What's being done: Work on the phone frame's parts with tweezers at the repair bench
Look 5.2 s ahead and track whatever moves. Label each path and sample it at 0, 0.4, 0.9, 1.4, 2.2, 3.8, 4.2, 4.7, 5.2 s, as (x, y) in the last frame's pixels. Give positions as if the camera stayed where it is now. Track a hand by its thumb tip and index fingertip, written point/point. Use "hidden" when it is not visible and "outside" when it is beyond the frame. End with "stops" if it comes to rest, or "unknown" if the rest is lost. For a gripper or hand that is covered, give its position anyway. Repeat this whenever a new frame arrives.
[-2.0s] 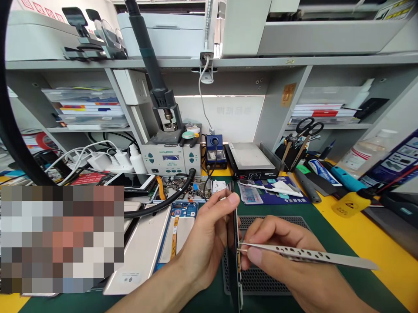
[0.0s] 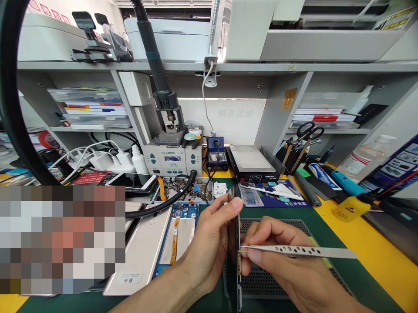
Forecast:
disassembled phone frame: (238, 250) (238, 250) (237, 249) (236, 250) (237, 251) (223, 257) stops
perforated metal tweezers: (298, 250) (298, 250) (303, 253) (304, 261) (298, 256) (270, 254) (269, 255) (268, 254) (272, 253)
left hand: (240, 197)/(241, 200) (239, 196)/(241, 198) (235, 197)/(237, 202) (231, 197)/(235, 200) (234, 197)/(233, 203) (213, 191)/(234, 206) (212, 192)/(234, 206) (217, 190)/(234, 210) (220, 189)/(235, 203)
right hand: (251, 249)/(259, 252) (250, 250)/(256, 252) (252, 250)/(258, 255) (244, 252)/(247, 270) (244, 254)/(250, 272) (233, 262)/(236, 271) (232, 264)/(234, 272) (232, 263)/(234, 270) (235, 260)/(237, 269)

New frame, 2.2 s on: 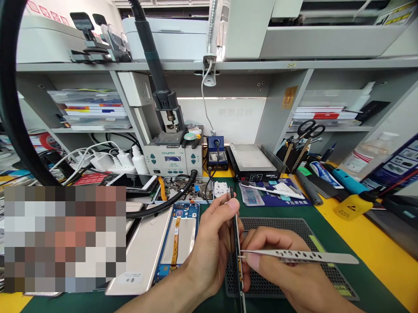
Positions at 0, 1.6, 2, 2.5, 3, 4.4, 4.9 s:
disassembled phone frame: (238, 250) (224, 257) (224, 257) (224, 257) (227, 256) (228, 258) (231, 254)
perforated metal tweezers: (300, 256) (271, 254) (270, 255) (269, 254) (273, 253) (276, 253) (305, 258)
left hand: (235, 197)/(234, 202) (213, 191)/(234, 206) (212, 192)/(234, 206) (218, 189)/(234, 209) (221, 188)/(235, 202) (219, 187)/(232, 206) (215, 186)/(227, 198)
right hand: (245, 254)/(251, 271) (234, 262)/(237, 271) (233, 264)/(235, 272) (233, 263)/(235, 270) (235, 260)/(238, 269) (240, 263)/(242, 270) (249, 255)/(256, 269)

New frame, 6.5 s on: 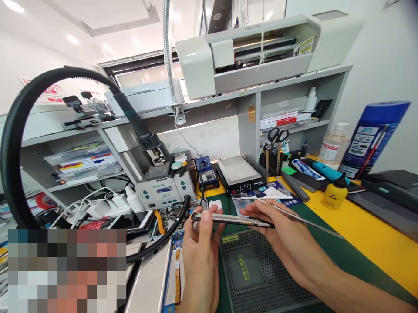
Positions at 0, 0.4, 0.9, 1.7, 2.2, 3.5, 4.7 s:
disassembled phone frame: (232, 221) (239, 227) (235, 231) stops
perforated metal tweezers: (300, 219) (304, 223) (302, 216) (296, 225) (297, 225) (297, 228) (298, 224)
left hand: (201, 206)/(204, 206) (234, 221)/(220, 212) (232, 226)/(224, 215) (233, 235)/(222, 221) (234, 234)/(225, 221) (235, 233)/(223, 218) (236, 228)/(226, 221)
right hand: (253, 202)/(253, 208) (258, 202)/(259, 217) (270, 224)/(283, 238) (258, 228)/(275, 241) (259, 230)/(278, 245) (259, 234)/(276, 245) (257, 231)/(274, 242)

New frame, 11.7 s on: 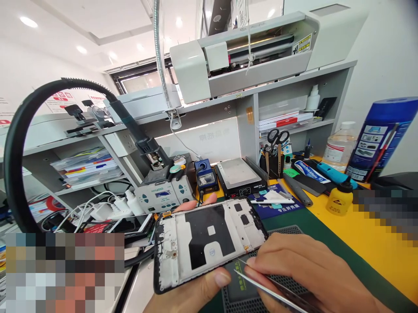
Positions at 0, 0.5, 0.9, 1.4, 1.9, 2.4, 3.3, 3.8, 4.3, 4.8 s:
disassembled phone frame: (209, 240) (210, 236) (214, 238) (219, 242) (233, 258) stops
perforated metal tweezers: hidden (278, 291) (280, 292) (323, 274) (310, 264) (312, 266) (318, 270) (320, 271) (323, 272) (325, 273)
left hand: (217, 275)/(206, 219) (216, 287)/(205, 226) unknown

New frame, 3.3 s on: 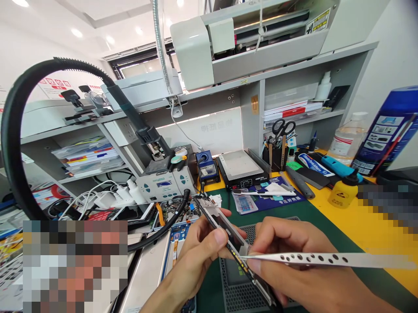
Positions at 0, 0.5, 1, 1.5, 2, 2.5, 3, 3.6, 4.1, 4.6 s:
right hand: (243, 262)/(263, 268) (243, 258)/(263, 268) (247, 261)/(267, 271) (248, 264)/(269, 274) (247, 264)/(268, 273) (244, 263)/(269, 270) (242, 254)/(265, 267) (242, 254)/(264, 266) (240, 251)/(263, 265) (243, 248)/(262, 265)

